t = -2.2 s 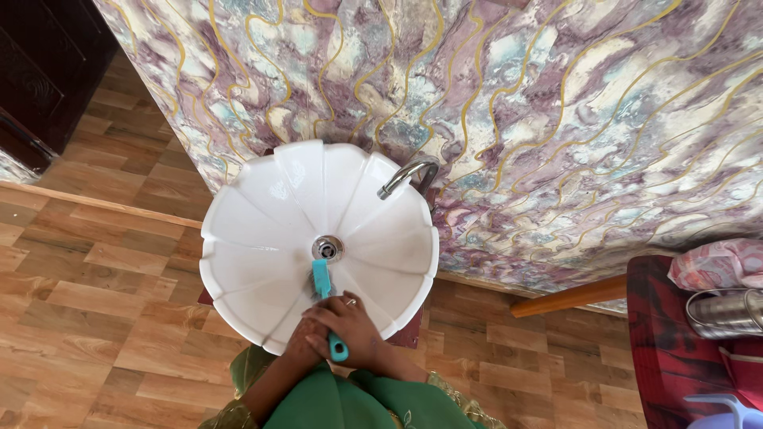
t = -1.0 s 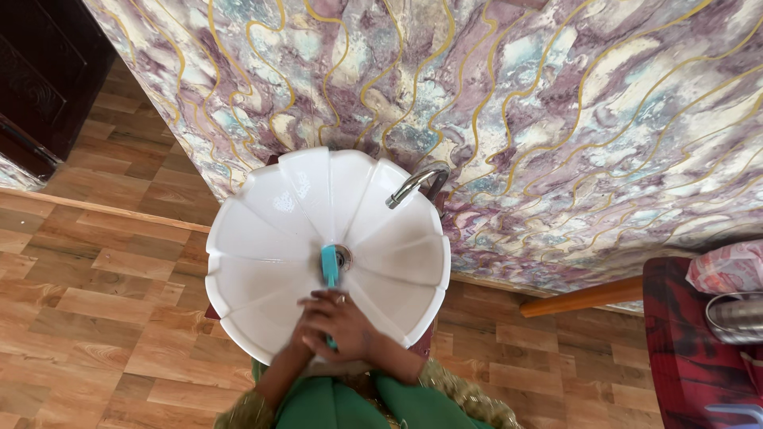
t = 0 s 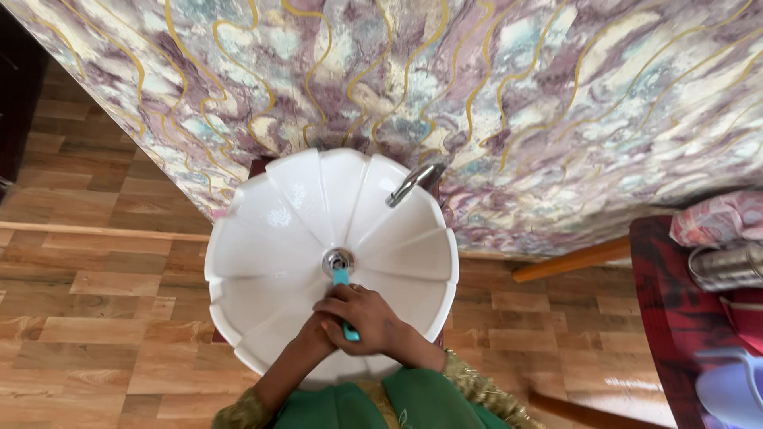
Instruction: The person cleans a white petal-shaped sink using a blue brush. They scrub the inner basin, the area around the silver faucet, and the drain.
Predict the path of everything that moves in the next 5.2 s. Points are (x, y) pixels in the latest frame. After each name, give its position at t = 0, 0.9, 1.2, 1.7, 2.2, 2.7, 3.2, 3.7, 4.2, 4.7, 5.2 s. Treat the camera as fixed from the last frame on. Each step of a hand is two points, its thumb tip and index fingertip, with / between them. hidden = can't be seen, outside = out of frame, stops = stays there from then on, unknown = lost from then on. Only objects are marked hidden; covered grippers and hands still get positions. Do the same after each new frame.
turquoise scrub brush: (346, 303) (352, 318) (339, 273) (349, 285) (388, 303) (399, 314) (361, 317) (340, 309) (367, 315) (381, 317) (377, 300)
left hand: (352, 328)/(357, 315) (356, 330)/(362, 315) (352, 302)/(354, 284) (364, 307)/(364, 289) (395, 327)/(383, 299) (402, 334)/(396, 314) (363, 341)/(357, 319) (354, 337)/(350, 314) (360, 335)/(363, 320) (394, 325)/(394, 307) (387, 309)/(381, 296)
right hand: (330, 329)/(319, 312) (324, 320)/(316, 305) (302, 307)/(302, 291) (327, 325)/(330, 307) (386, 353)/(380, 331) (404, 356)/(392, 334) (356, 362)/(351, 339) (328, 358)/(325, 336) (336, 346)/(337, 330) (374, 338)/(365, 330) (391, 322)/(380, 318)

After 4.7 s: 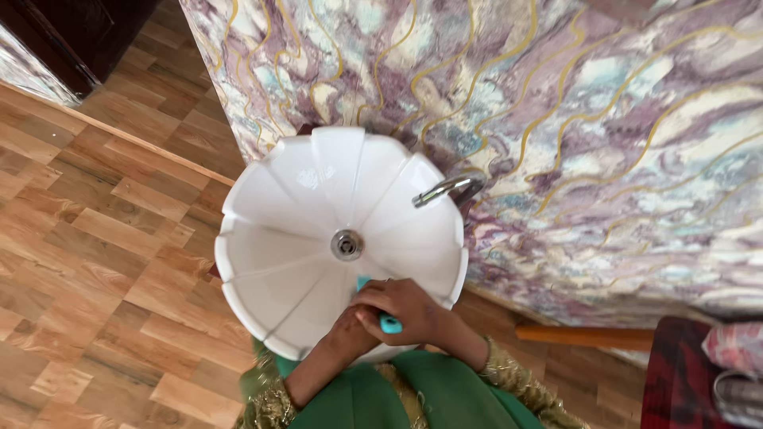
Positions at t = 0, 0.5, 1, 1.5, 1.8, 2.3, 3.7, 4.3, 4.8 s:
turquoise scrub brush: (377, 304) (378, 291) (392, 298) (390, 311) (370, 319) (356, 340) (308, 283) (354, 268) (336, 239)
left hand: (385, 320)/(392, 304) (384, 306)/(383, 291) (404, 324)/(401, 312) (402, 328)/(397, 319) (382, 343)/(374, 321) (365, 360)/(362, 347) (331, 315)/(329, 298) (358, 295)/(357, 284) (359, 262)/(347, 241)
right hand: (363, 315)/(357, 305) (384, 309)/(376, 301) (410, 313)/(398, 301) (431, 325)/(406, 303) (412, 319)/(392, 306) (397, 351)/(370, 327) (331, 318)/(310, 293) (357, 291)/(344, 267) (352, 276)/(330, 260)

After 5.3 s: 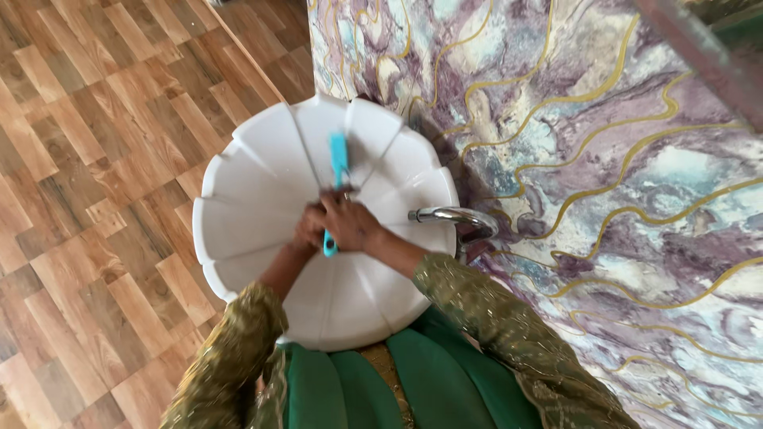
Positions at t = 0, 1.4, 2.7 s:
turquoise scrub brush: (336, 193) (406, 209) (341, 306)
left hand: (350, 276)/(355, 246) (399, 261)/(414, 238) (346, 322)/(359, 310)
right hand: (319, 237)/(316, 211) (375, 259)/(382, 228) (321, 341)/(325, 296)

